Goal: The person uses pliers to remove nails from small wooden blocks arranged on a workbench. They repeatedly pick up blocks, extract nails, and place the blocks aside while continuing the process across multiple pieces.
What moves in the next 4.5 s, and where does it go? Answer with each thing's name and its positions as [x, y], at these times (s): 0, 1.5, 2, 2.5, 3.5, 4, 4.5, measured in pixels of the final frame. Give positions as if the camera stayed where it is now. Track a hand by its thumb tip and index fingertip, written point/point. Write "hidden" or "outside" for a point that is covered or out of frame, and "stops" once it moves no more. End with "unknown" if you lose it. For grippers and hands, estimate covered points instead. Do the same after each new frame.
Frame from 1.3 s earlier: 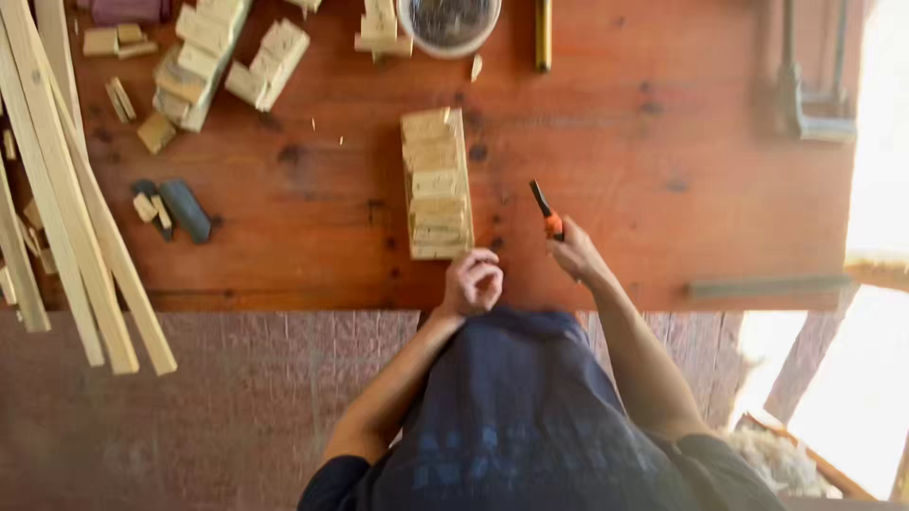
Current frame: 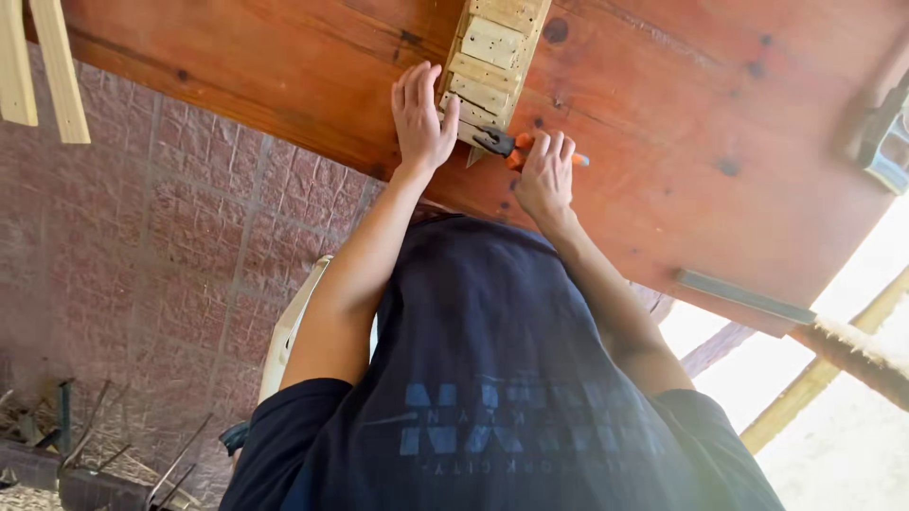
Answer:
orange-handled pliers: [520, 149] [511, 156] [512, 157] [526, 151] [525, 118] [531, 102] [534, 78]
small metal nail: hidden hidden hidden hidden [531, 59] outside hidden
left hand: [454, 93]/[441, 69] [465, 60]/[467, 57] [468, 64]/[465, 60] [508, 118]/[504, 109] [529, 43]/[527, 46] outside outside
right hand: [523, 180]/[533, 141] [524, 169]/[530, 156] [519, 180]/[527, 167] [518, 177]/[525, 157] [501, 136]/[513, 113] [513, 117]/[518, 87] [515, 108]/[516, 87]

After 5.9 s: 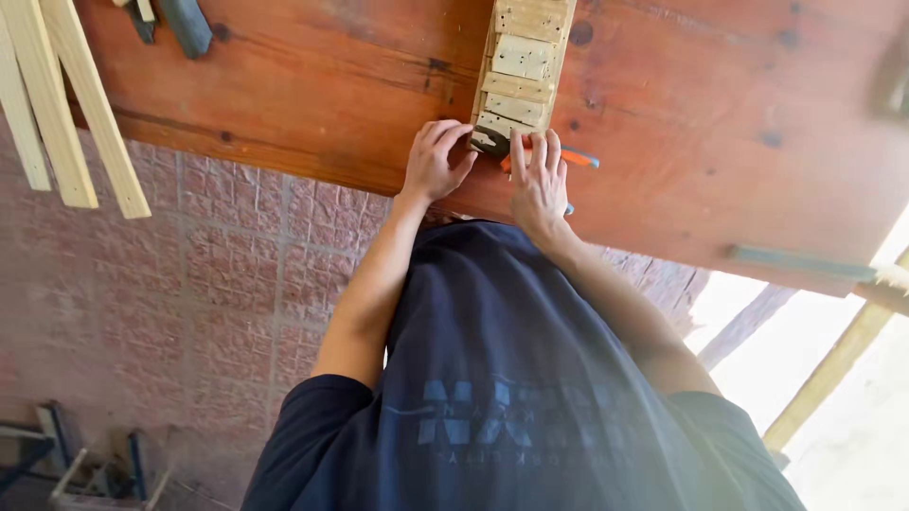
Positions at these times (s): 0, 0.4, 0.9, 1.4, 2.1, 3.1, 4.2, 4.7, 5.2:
orange-handled pliers: [517, 153] [500, 152] [499, 152] [497, 151] [504, 149] [554, 105] [598, 58] [601, 72] [597, 127]
small metal nail: hidden hidden hidden hidden hidden [550, 55] outside hidden hidden
left hand: [476, 153]/[472, 127] [469, 151]/[468, 125] [467, 147]/[468, 121] [463, 148]/[469, 124] [467, 146]/[464, 124] [553, 60]/[555, 55] outside outside [493, 56]/[478, 39]
right hand: [527, 183]/[517, 131] [514, 163]/[506, 129] [506, 173]/[493, 128] [491, 181]/[494, 129] [498, 172]/[501, 124] [539, 129]/[553, 71] [583, 72]/[584, 52] [587, 88]/[595, 58] [578, 140]/[623, 120]

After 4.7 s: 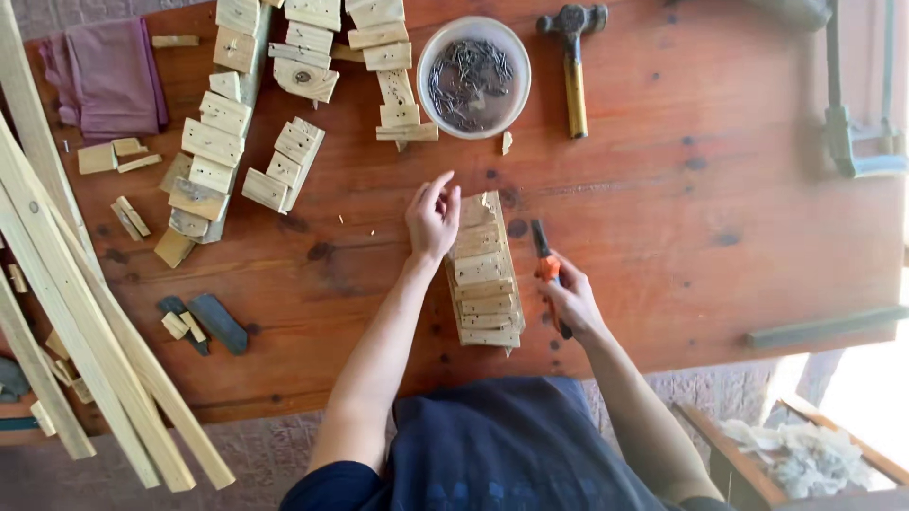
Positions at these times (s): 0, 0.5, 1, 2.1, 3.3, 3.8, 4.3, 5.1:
orange-handled pliers: [548, 265] [567, 296] [568, 278] [573, 251] [573, 251] [573, 251] [572, 255] [561, 314]
small wooden slat with nail holes: [490, 338] [490, 338] [490, 338] [466, 347] [354, 369] stops
left hand: [455, 188]/[452, 173] [456, 296]/[442, 273] [458, 293]/[443, 273] [445, 365]/[440, 360] [348, 400]/[349, 400] [476, 352]/[473, 353] [504, 296]/[483, 275] [492, 300]/[468, 270]
right hand: [541, 285]/[539, 255] [554, 313]/[585, 286] [554, 295]/[585, 277] [484, 350]/[481, 333] [393, 364]/[393, 355] [520, 344]/[521, 336] [570, 302]/[581, 293] [557, 339]/[563, 335]

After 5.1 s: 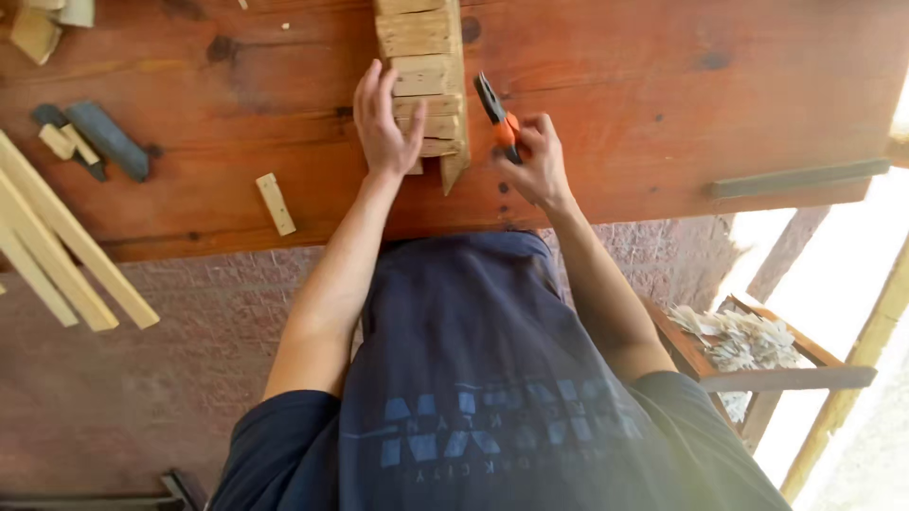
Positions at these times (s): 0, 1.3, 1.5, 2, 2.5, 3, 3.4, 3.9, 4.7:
orange-handled pliers: [506, 129] [475, 157] [476, 155] [474, 158] [479, 167] [480, 160] [508, 141] [491, 139] [500, 138]
small metal nail: hidden hidden hidden hidden hidden [459, 123] [429, 130] [354, 164] [409, 15]
left hand: [424, 103]/[398, 68] [424, 82]/[401, 55] [423, 81]/[402, 58] [421, 82]/[402, 60] [428, 120]/[418, 97] [456, 125]/[458, 124] [421, 134]/[426, 136] [352, 173]/[349, 168] [400, 11]/[413, 24]
right hand: [498, 156]/[506, 154] [478, 176]/[486, 164] [479, 180]/[484, 163] [475, 183]/[486, 172] [476, 184]/[470, 177] [470, 181]/[474, 179] [499, 166]/[504, 162] [486, 166]/[486, 157] [481, 150]/[481, 149]

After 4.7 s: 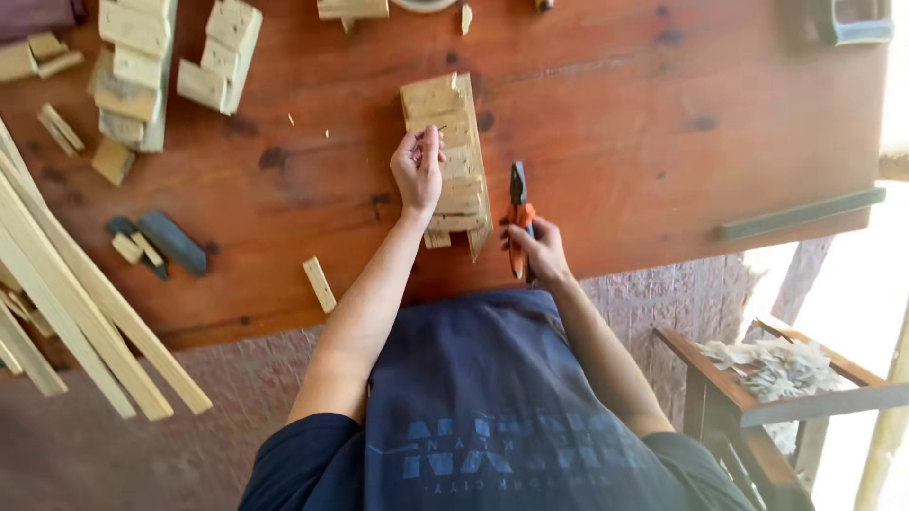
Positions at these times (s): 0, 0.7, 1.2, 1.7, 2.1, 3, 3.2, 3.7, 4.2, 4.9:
orange-handled pliers: [521, 214] [518, 180] [475, 220] [461, 235] [459, 237] [457, 234] [456, 234] [457, 231] [456, 237] [466, 234]
left hand: [432, 127]/[441, 134] [393, 14]/outside [430, 237]/[414, 221] [432, 241]/[416, 216] [426, 233]/[420, 219] [430, 235]/[418, 220] [430, 235]/[418, 221] [428, 234]/[418, 221] [429, 234]/[418, 220] [422, 233]/[410, 221]
right hand: [506, 227]/[506, 225] [509, 193]/[505, 191] [476, 244]/[487, 237] [464, 255]/[469, 242] [467, 264]/[474, 254] [460, 255]/[461, 223] [463, 256]/[461, 222] [464, 255]/[464, 219] [463, 258]/[461, 227] [475, 252]/[473, 221]

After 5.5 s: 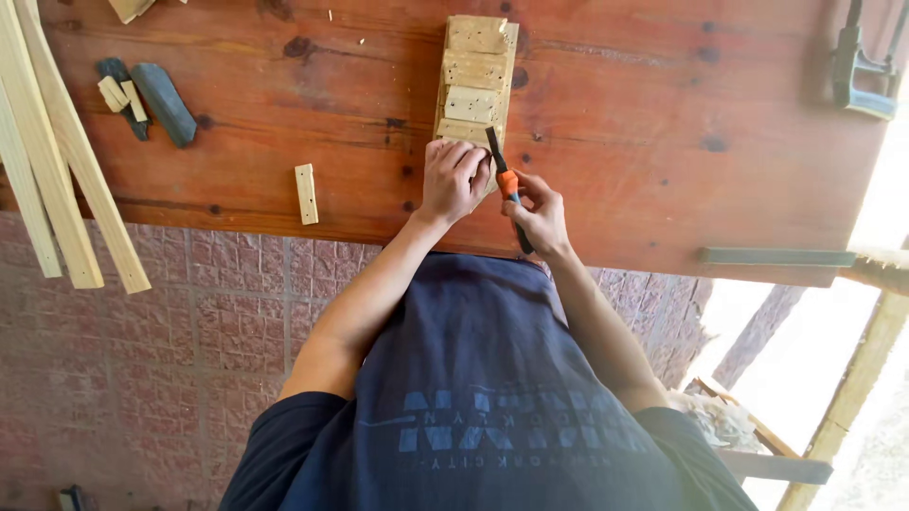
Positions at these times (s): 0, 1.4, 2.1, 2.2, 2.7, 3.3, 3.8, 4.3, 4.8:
orange-handled pliers: [507, 182] [540, 110] [609, 114] [612, 129] [600, 114] [583, 117] [572, 99] [598, 84] [596, 82]
left hand: [487, 158]/[489, 158] [510, 40]/[515, 46] [556, 52]/[558, 45] [549, 49]/[550, 45] [524, 35]/[524, 40] [530, 45]/[528, 46] [526, 65]/[523, 70] [547, 98]/[550, 93] [554, 89]/[555, 89]
right hand: [503, 203]/[514, 167] [541, 134]/[542, 106] [595, 133]/[595, 119] [600, 150]/[602, 134] [591, 137]/[588, 128] [577, 139]/[577, 125] [568, 126]/[566, 109] [586, 107]/[584, 94] [582, 108]/[581, 93]

